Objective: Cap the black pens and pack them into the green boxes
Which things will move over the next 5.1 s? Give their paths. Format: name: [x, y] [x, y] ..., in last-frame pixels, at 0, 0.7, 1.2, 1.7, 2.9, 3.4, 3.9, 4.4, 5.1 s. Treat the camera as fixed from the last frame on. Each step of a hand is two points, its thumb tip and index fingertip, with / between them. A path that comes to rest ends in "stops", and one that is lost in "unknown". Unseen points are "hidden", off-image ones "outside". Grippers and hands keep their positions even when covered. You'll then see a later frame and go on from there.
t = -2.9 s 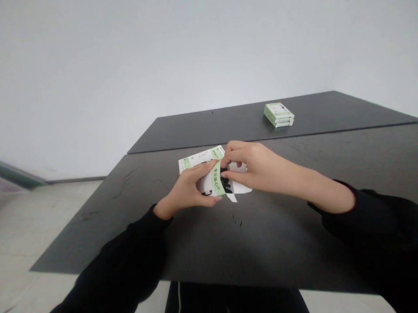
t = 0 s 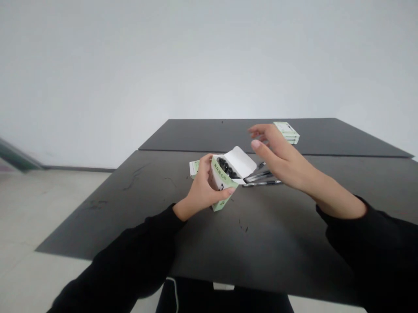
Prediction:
green and white pen box: [223, 183] [222, 183] [222, 181] [220, 184] [248, 159] [282, 144] [300, 135] stops
green and white pen box: [197, 168] [197, 168] [197, 168] [197, 168] [197, 168] [197, 168] [220, 156] [227, 163] [146, 201]
left hand: [235, 189]/[218, 156] [236, 183]/[223, 161] [232, 181]/[218, 159] [235, 183]/[224, 156] [225, 161]/[224, 154] [206, 164]/[205, 160] [225, 176]/[219, 158] [221, 171]/[227, 154] [200, 187]/[216, 180]
right hand: [249, 148]/[244, 134] [236, 164]/[224, 151] [232, 169]/[216, 160] [234, 165]/[222, 161] [251, 181]/[261, 146] unknown

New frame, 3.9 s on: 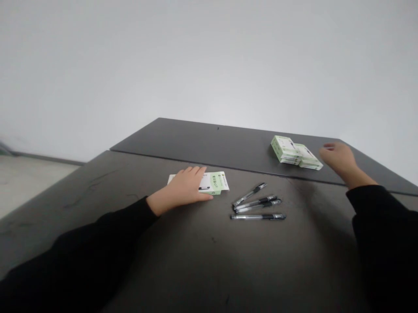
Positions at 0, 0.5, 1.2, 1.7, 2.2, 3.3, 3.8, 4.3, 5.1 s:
pair of black capped pens: [257, 204] [257, 204] [257, 204] [257, 204] [257, 204] [248, 205] [208, 261] [152, 276] hidden
black capped pen: [249, 195] [249, 195] [249, 195] [249, 195] [249, 195] [249, 195] hidden hidden [254, 185]
left hand: [211, 198]/[207, 173] [197, 209]/[212, 177] [153, 242]/[189, 218] [143, 299]/[202, 242] [128, 287]/[196, 241] [141, 276]/[203, 230] [144, 299]/[208, 251] [154, 269]/[202, 240] [153, 262]/[208, 228]
right hand: [317, 146]/[321, 149] [270, 224]/[264, 220] [272, 223]/[269, 224] [191, 291]/[215, 294] [182, 230]/[183, 212] [257, 212]/[257, 212] [227, 259]/[249, 250] [166, 256]/[167, 246] [256, 185]/[256, 174]

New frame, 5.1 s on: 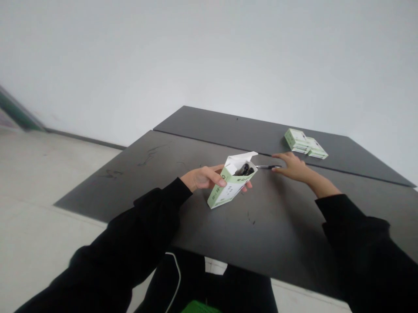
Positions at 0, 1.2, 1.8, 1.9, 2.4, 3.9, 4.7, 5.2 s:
green and white pen box: [229, 185] [228, 191] [228, 184] [229, 183] [232, 185] [249, 187] [241, 161] [259, 146]
black capped pen: [268, 167] [278, 174] hidden hidden hidden hidden hidden hidden
left hand: [222, 186]/[249, 176] [221, 198]/[250, 184] [223, 176]/[243, 176] [224, 169]/[244, 174] [229, 170]/[245, 170] [252, 198]/[252, 189] [247, 149]/[241, 145] [257, 122]/[258, 125]
right hand: [272, 164]/[272, 157] [276, 173]/[277, 175] [243, 179]/[243, 146] [247, 178]/[252, 142] [253, 166]/[246, 162] [266, 171]/[260, 169] [254, 152]/[240, 148] [253, 145]/[254, 120]

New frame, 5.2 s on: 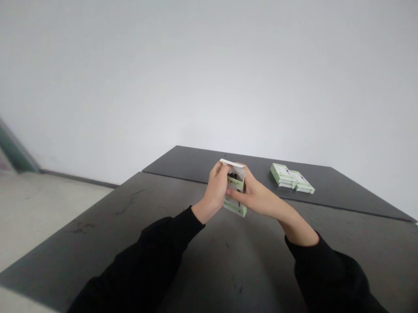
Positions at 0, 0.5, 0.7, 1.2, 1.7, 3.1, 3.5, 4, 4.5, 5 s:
green and white pen box: [235, 190] [238, 209] [236, 209] [237, 209] [238, 211] [235, 231] [237, 233] [244, 241] [242, 249] [235, 243]
left hand: [231, 167]/[232, 170] [240, 191]/[238, 191] [230, 187]/[234, 193] [228, 188]/[234, 193] [227, 189]/[240, 200] [241, 254]/[252, 233] [242, 263]/[259, 229] [240, 262]/[248, 248] [228, 270]/[249, 252] [219, 263]/[251, 247]
right hand: [228, 189]/[228, 165] [236, 211]/[231, 198] [235, 211]/[232, 201] [240, 213]/[229, 201] [251, 197]/[228, 203] [253, 230]/[236, 223] [242, 241]/[232, 235] [248, 236]/[241, 238] [245, 240]/[238, 243] [259, 251]/[225, 244]

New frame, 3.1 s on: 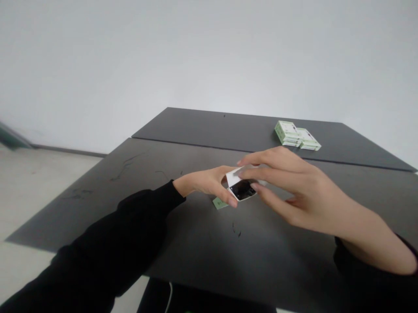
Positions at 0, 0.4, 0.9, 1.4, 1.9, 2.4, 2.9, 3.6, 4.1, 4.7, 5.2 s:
green and white pen box: [235, 190] [235, 192] [244, 198] [241, 204] [233, 200] [231, 199] [232, 197] [233, 196] [236, 198] [236, 195] [239, 193]
left hand: [241, 211]/[253, 191] [241, 219]/[261, 186] [239, 218]/[247, 204] [227, 225]/[249, 208] [217, 220]/[251, 203] [212, 221]/[237, 206] [214, 211]/[249, 198] [211, 210]/[250, 201] [209, 209]/[254, 199] [209, 207]/[253, 194] [211, 204]/[254, 193]
right hand: [256, 188]/[236, 182] [242, 199]/[231, 194] [249, 194]/[241, 196] [246, 199]/[238, 201] [261, 208]/[223, 203] [260, 211]/[222, 206] [252, 209]/[219, 206] [263, 208]/[231, 211] unknown

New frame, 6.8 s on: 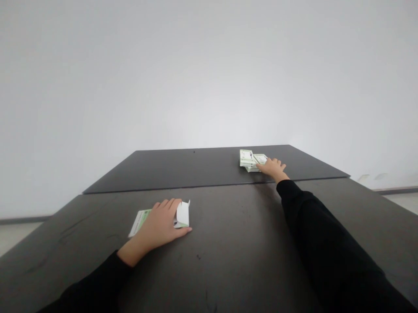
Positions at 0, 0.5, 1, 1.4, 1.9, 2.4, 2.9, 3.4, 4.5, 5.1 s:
green and white pen box: [261, 161] [263, 161] [273, 158] [273, 156] [184, 214] [194, 273] [203, 257] [203, 272] [197, 270] [199, 264]
left hand: [189, 227]/[183, 209] [190, 226]/[183, 208] [190, 226]/[183, 208] [193, 229]/[182, 191] [202, 200]/[204, 190] [232, 263]/[226, 211] [228, 264]/[222, 213] [231, 279]/[227, 218] [239, 269]/[220, 224] [229, 265]/[220, 229]
right hand: [257, 164]/[268, 161] [264, 164]/[270, 163] [274, 164]/[284, 162] [278, 162]/[288, 158] [199, 244]/[206, 199] [225, 225]/[218, 206] [222, 235]/[212, 210] [230, 256]/[209, 217] [222, 242]/[213, 230] [227, 241]/[221, 246]

